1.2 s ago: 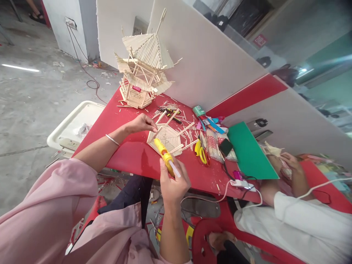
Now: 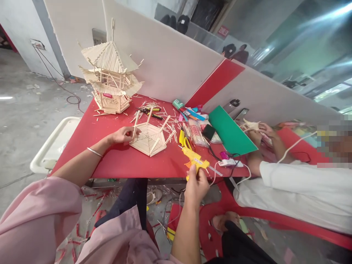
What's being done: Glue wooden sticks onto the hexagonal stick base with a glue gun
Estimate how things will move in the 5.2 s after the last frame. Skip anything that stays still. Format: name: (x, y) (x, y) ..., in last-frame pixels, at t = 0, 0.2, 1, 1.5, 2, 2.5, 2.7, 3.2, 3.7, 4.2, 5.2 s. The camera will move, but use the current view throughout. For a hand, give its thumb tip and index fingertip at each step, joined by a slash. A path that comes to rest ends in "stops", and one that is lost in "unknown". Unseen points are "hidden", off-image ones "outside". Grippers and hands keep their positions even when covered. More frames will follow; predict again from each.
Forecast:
yellow hot glue gun: (195, 159) (190, 158) (175, 158) (177, 160) (177, 160) (177, 160) (177, 160) (177, 160) (177, 160) (177, 159) (144, 158)
left hand: (133, 139)/(138, 134) (135, 143)/(138, 139) (135, 143)/(134, 141) (130, 135)/(135, 135) (132, 130)/(135, 119) (126, 128)/(130, 125) (127, 126)/(130, 119) (128, 128)/(131, 123) (126, 133)/(126, 135) (133, 141)/(133, 143) (134, 142)/(133, 143)
right hand: (193, 164)/(191, 164) (187, 164)/(189, 161) (184, 166)/(177, 159) (161, 162)/(159, 153) (154, 154)/(153, 151) (154, 154)/(164, 144) (153, 156)/(168, 146) (152, 155)/(163, 141) (168, 162)/(174, 146) (183, 167)/(181, 157) (148, 162)/(147, 153)

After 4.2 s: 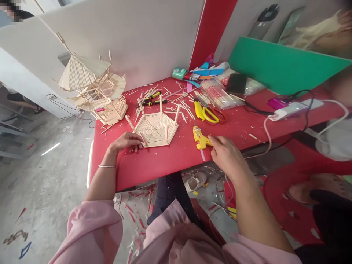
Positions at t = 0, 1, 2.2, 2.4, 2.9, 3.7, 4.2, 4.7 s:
yellow hot glue gun: (202, 139) (162, 154) (173, 153) (192, 145) (192, 130) (195, 135) (186, 137) (191, 137)
left hand: (142, 143)/(144, 145) (143, 144)/(144, 144) (143, 143)/(143, 144) (143, 143)/(144, 145) (144, 143)/(144, 145) (145, 143)/(144, 145) (145, 143)/(144, 145) (140, 136)/(140, 138)
right hand: (214, 147)/(206, 136) (166, 158)/(162, 149) (177, 158)/(174, 151) (190, 152)/(191, 149) (190, 136)/(191, 137) (193, 141)/(194, 143) (185, 141)/(187, 147) (189, 142)/(188, 144)

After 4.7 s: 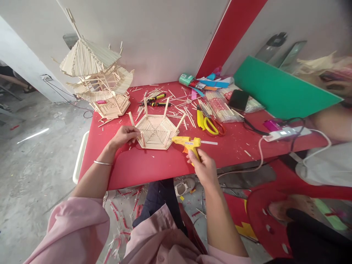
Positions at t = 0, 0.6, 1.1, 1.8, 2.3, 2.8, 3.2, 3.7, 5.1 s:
yellow hot glue gun: (190, 144) (196, 144) (209, 143) (203, 144) (202, 145) (205, 149) (210, 148) (206, 142) (209, 144)
left hand: (140, 135)/(139, 137) (127, 132)/(132, 130) (128, 128)/(130, 128) (133, 135)/(128, 137) (138, 140)/(130, 145) unknown
right hand: (189, 149)/(187, 150) (195, 150)/(192, 153) (207, 148)/(202, 153) (201, 150)/(197, 154) (201, 151)/(196, 155) (207, 158)/(199, 158) (207, 156)/(208, 152) (212, 144)/(215, 145) (174, 156)/(170, 160)

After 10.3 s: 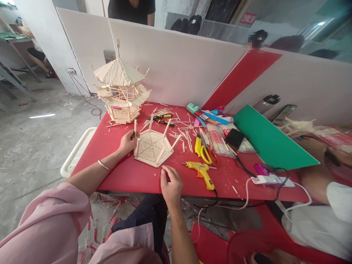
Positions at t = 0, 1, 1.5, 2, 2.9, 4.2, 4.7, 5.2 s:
left hand: (135, 141)/(138, 134) (135, 139)/(138, 133) (132, 137)/(133, 131) (132, 134)/(134, 131) (134, 138)/(135, 127) (141, 134)/(137, 133) stops
right hand: (164, 170)/(161, 167) (164, 171)/(161, 166) (157, 172)/(157, 162) (160, 171)/(157, 166) (198, 148)/(195, 146) (210, 145)/(221, 143) (212, 145)/(222, 143) (212, 139)/(218, 142)

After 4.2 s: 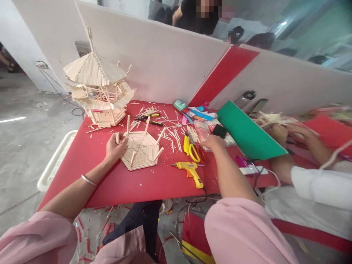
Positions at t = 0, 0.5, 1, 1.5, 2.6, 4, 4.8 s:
red-printed plastic packet of sticks: (221, 135) (221, 135) (221, 135) (221, 135) (221, 135) (221, 135) (210, 129)
left hand: (128, 138)/(124, 137) (126, 137)/(124, 135) (127, 137)/(124, 136) (127, 138)/(125, 136) (126, 138)/(124, 136) (114, 152)/(107, 142) unknown

